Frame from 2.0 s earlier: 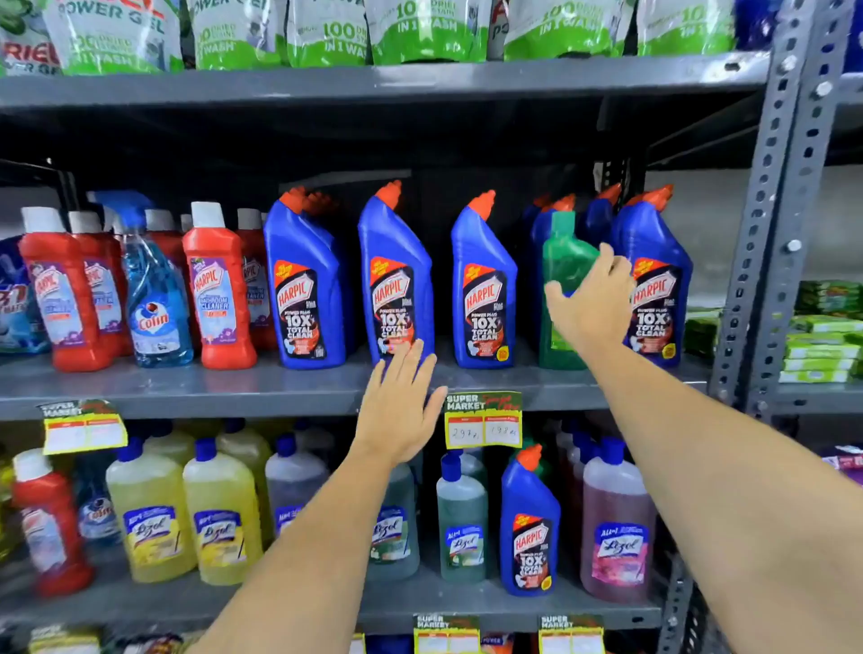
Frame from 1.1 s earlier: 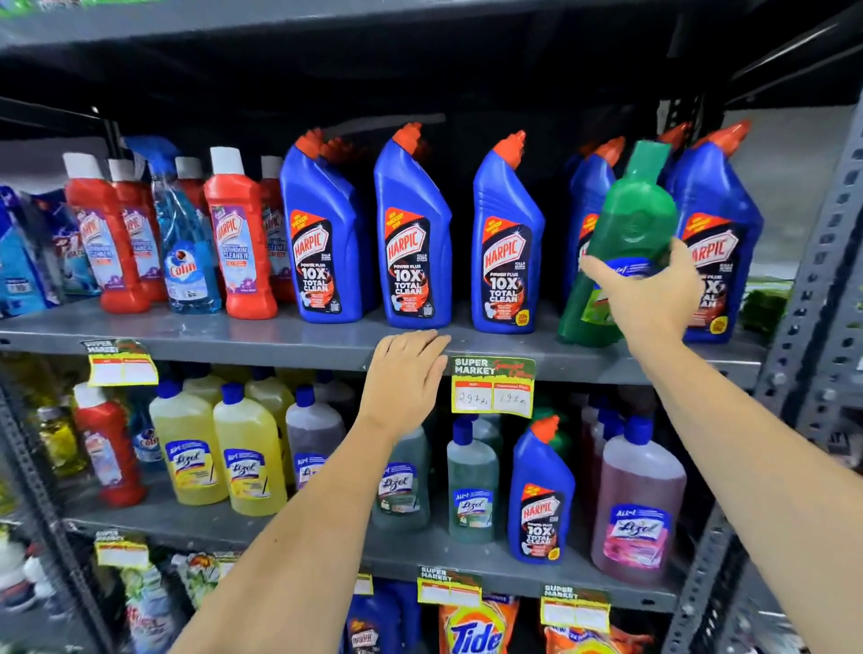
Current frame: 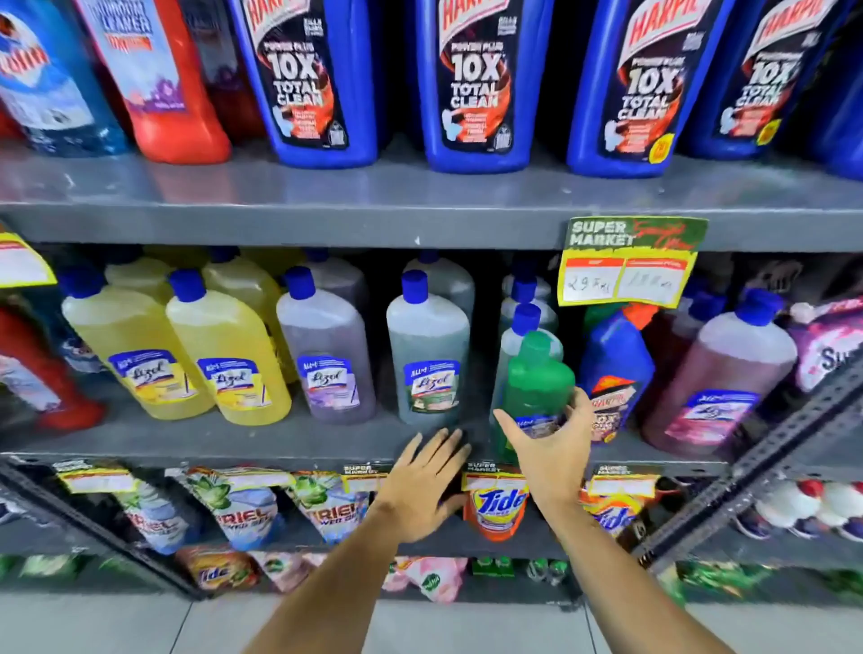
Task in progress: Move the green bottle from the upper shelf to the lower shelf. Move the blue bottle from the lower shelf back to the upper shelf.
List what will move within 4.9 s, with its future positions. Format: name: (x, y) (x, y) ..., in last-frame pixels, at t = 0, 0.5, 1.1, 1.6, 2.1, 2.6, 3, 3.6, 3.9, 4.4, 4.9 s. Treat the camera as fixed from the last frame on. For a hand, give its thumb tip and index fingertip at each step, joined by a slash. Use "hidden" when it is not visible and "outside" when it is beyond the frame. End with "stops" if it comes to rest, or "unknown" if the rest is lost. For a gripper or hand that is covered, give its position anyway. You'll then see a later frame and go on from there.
blue Harpic bottle with orange cap: (614, 375) (614, 375) (608, 382) (699, 427) outside outside (851, 3) (785, 18) (776, 20) (778, 18) (772, 26)
left hand: (465, 492)/(466, 441) (461, 502)/(460, 452) (447, 509)/(460, 454) (539, 374)/(553, 347) (571, 234)/(586, 196) (575, 229)/(591, 189) (572, 232)/(587, 193) (572, 229)/(588, 189) (573, 230)/(590, 190) (576, 228)/(592, 185) (475, 454)/(483, 433)
right hand: (496, 411)/(552, 385) (577, 428)/(616, 411) (557, 410)/(616, 381) (649, 561)/(701, 510) (849, 264)/outside (779, 72)/outside (704, 152)/outside (675, 157)/(829, 63) (679, 157)/(819, 66) (687, 141)/(855, 46) (578, 406)/(615, 379)

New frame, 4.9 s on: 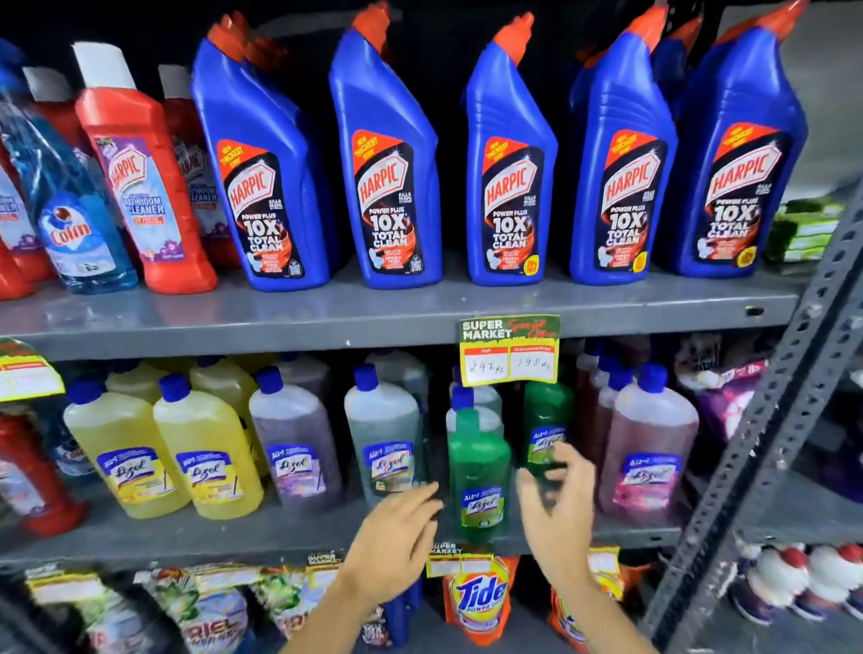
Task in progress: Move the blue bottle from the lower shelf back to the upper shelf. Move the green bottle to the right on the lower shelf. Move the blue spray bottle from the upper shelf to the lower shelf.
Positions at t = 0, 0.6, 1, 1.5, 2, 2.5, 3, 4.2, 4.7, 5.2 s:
green Lizol bottle: (479, 476) (476, 470) (542, 453) (546, 450) (541, 442) (549, 457) (549, 457) hidden hidden hidden
left hand: (430, 527)/(439, 506) (431, 601)/(433, 536) (437, 600)/(435, 529) (439, 603)/(434, 531) (438, 603)/(435, 531) (442, 593)/(438, 529) (359, 400)/(351, 352) outside outside outside
right hand: (521, 474)/(551, 447) (447, 512)/(492, 477) (511, 498)/(558, 475) (514, 492)/(561, 472) (514, 483)/(560, 460) (515, 500)/(571, 466) (490, 313)/(490, 284) (51, 279)/(65, 280) outside/(45, 118) outside/(51, 155)

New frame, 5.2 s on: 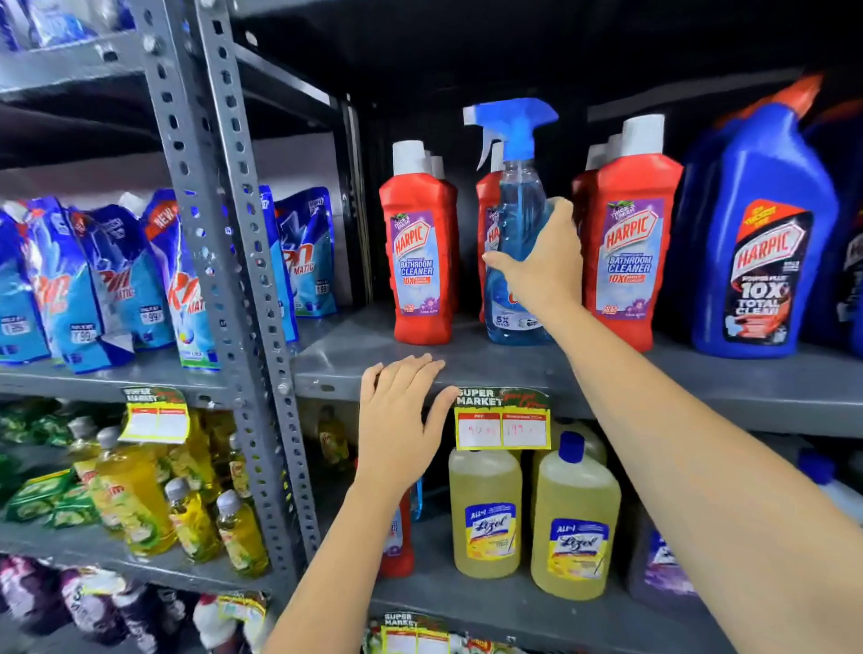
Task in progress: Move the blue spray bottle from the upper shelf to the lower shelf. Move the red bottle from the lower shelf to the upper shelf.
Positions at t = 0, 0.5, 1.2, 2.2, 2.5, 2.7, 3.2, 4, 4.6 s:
blue Colin spray bottle: (516, 229) (537, 228) (475, 538) (454, 535) stops
red Harpic bottle with white cap: (398, 529) (398, 529) (398, 529) (398, 529) (398, 529) (390, 500) (390, 479) (530, 269) (525, 244)
left hand: (449, 386)/(441, 366) (441, 413)/(433, 365) outside/(431, 602) outside/(435, 598) outside/(432, 601) outside/(432, 602) (404, 623)/(412, 580) (416, 394)/(416, 380) (414, 376)/(416, 366)
right hand: (485, 255)/(539, 215) (495, 234)/(576, 190) (467, 561)/(505, 510) (506, 565)/(546, 539) (416, 532)/(426, 506) (373, 531)/(415, 474) (380, 511)/(396, 470) (521, 286)/(541, 263) (505, 348)/(531, 297)

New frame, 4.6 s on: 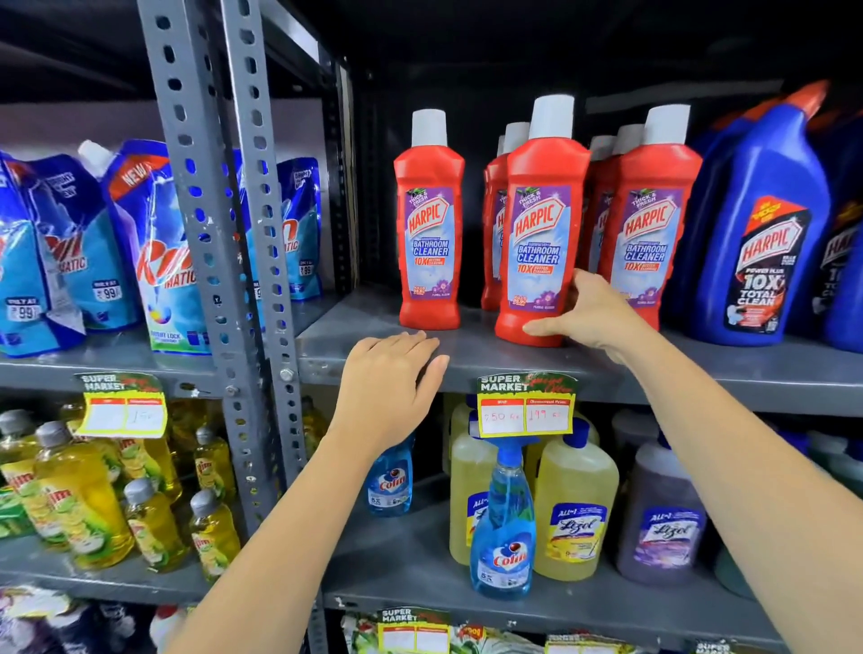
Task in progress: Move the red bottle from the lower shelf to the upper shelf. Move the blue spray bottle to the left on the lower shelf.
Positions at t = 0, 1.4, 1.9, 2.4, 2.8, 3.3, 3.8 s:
blue Colin spray bottle: (504, 519) (504, 519) (504, 519) (499, 511) (438, 501) (382, 479) (377, 476)
red Harpic bottle with white cap: (542, 227) (522, 220) (517, 239) stops
left hand: (437, 358)/(431, 348) (437, 356)/(432, 339) (407, 566)/(414, 538) (397, 651)/(395, 585) outside/(395, 588) outside/(395, 588) outside/(394, 588)
right hand: (521, 331)/(542, 281) (520, 296)/(558, 249) (547, 475)/(543, 460) (498, 539)/(522, 504) (435, 534)/(466, 500) (377, 513)/(406, 480) (379, 496)/(385, 459)

